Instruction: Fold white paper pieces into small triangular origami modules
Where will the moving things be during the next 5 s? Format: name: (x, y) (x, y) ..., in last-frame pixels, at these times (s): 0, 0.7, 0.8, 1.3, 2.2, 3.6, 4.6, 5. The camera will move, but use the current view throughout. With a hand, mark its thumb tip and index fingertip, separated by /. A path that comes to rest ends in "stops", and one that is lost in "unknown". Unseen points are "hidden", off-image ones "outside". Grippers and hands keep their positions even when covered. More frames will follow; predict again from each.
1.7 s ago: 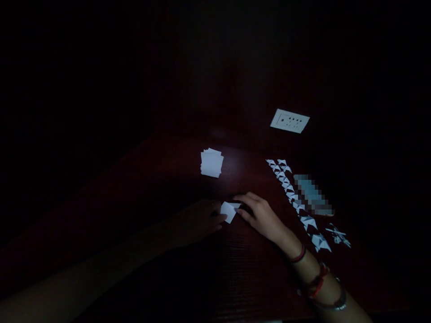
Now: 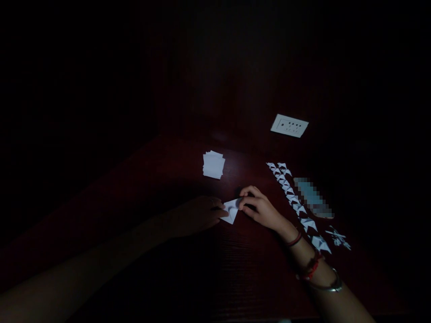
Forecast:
left hand: (219, 221)/(228, 215) (222, 222)/(226, 218) (221, 222)/(226, 219) (225, 215)/(228, 216) (225, 220)/(232, 215) (229, 218)/(227, 211) (225, 208)/(228, 199) (225, 208)/(231, 203)
right hand: (243, 208)/(241, 210) (243, 213)/(236, 203) (242, 212)/(237, 202) (243, 199)/(241, 190) (240, 206)/(240, 190) (237, 215)/(227, 209) (237, 209)/(233, 205) (240, 208)/(232, 207)

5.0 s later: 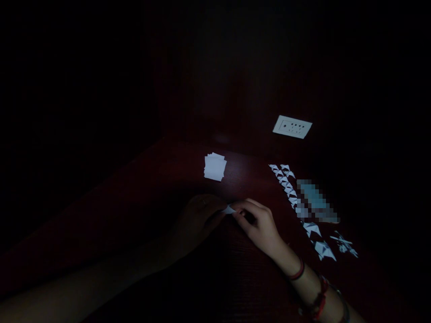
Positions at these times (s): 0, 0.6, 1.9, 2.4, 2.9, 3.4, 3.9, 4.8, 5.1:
folded white paper piece: (229, 210) (228, 207) (227, 211) (228, 211) (228, 215) (227, 217) stops
left hand: (223, 213)/(229, 208) (220, 211)/(225, 204) (219, 210)/(225, 207) (221, 211)/(223, 209) (222, 213)/(223, 209) (221, 215)/(224, 205) (222, 214)/(225, 198) stops

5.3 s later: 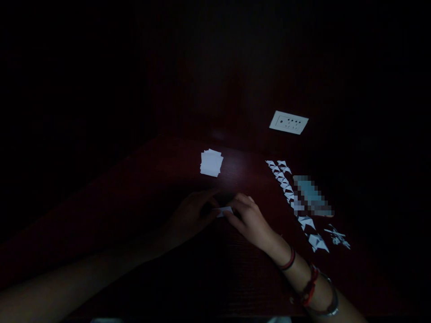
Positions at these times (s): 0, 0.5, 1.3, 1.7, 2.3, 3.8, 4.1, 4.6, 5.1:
folded white paper piece: (224, 212) (223, 214) (221, 216) (222, 214) (221, 212) (226, 218) (227, 219) (224, 219) (227, 222)
left hand: (219, 211)/(221, 190) (220, 212)/(221, 194) (216, 214)/(223, 195) (216, 213)/(222, 195) (219, 212)/(224, 192) (216, 214)/(221, 207) (221, 223)/(224, 207) stops
right hand: (226, 214)/(224, 213) (229, 212)/(226, 210) (229, 212)/(227, 214) (229, 215)/(228, 215) (227, 212)/(225, 213) (231, 222)/(226, 216) (236, 209)/(230, 207) (232, 222)/(229, 221) (233, 219)/(229, 220)

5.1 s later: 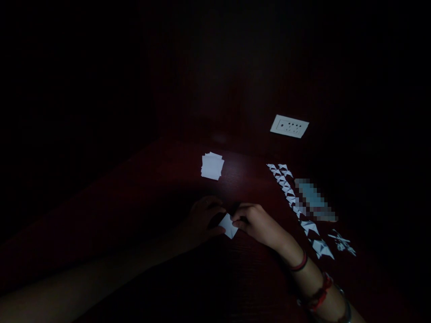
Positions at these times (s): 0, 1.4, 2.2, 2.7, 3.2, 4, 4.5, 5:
left hand: (223, 230)/(225, 213) (228, 229)/(229, 219) (227, 231)/(229, 219) (227, 231)/(231, 218) (226, 231)/(230, 217) (217, 221)/(218, 225) (220, 239)/(222, 230) (214, 219)/(222, 217)

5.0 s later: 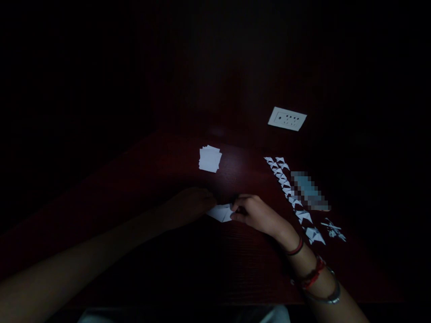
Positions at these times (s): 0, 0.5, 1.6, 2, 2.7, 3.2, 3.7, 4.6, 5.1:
folded white paper piece: (221, 213) (219, 206) (228, 207) (226, 209) (227, 208) (226, 209) (229, 214) (228, 197) (224, 202)
left hand: (211, 208)/(219, 207) (213, 191)/(215, 195) (217, 202)/(216, 202) (215, 201)/(216, 204) (215, 196)/(217, 201) (215, 198)/(216, 202) (209, 195)/(211, 198) (221, 204)/(218, 198) (216, 197)/(216, 195)
right hand: (234, 217)/(232, 213) (229, 216)/(228, 191) (236, 203)/(227, 202) (226, 210)/(221, 202) (239, 204)/(238, 206) (236, 202)/(232, 203) (234, 205)/(231, 207) (236, 194)/(232, 188) (235, 195)/(226, 195)

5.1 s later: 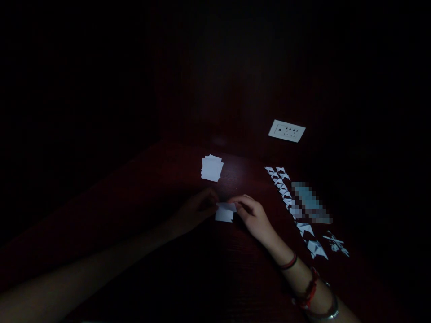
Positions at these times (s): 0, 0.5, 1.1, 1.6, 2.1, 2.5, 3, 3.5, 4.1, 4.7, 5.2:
folded white paper piece: (225, 212) (223, 218) (223, 221) (217, 208) (227, 217) (226, 214) (221, 213) (226, 223) stops
left hand: (217, 207)/(217, 205) (221, 212)/(223, 209) (221, 211)/(221, 216) (215, 196)/(212, 202) (222, 212)/(223, 202) (222, 210)/(222, 202) (219, 206)/(218, 204) (221, 222)/(226, 216) (219, 223)/(220, 218) stops
right hand: (236, 205)/(228, 205) (232, 212)/(228, 215) (233, 218)/(230, 220) (241, 206)/(239, 204) (235, 207)/(230, 207) (233, 213)/(226, 204) (230, 226)/(222, 206) (231, 211)/(230, 206) (229, 217)/(225, 215) stops

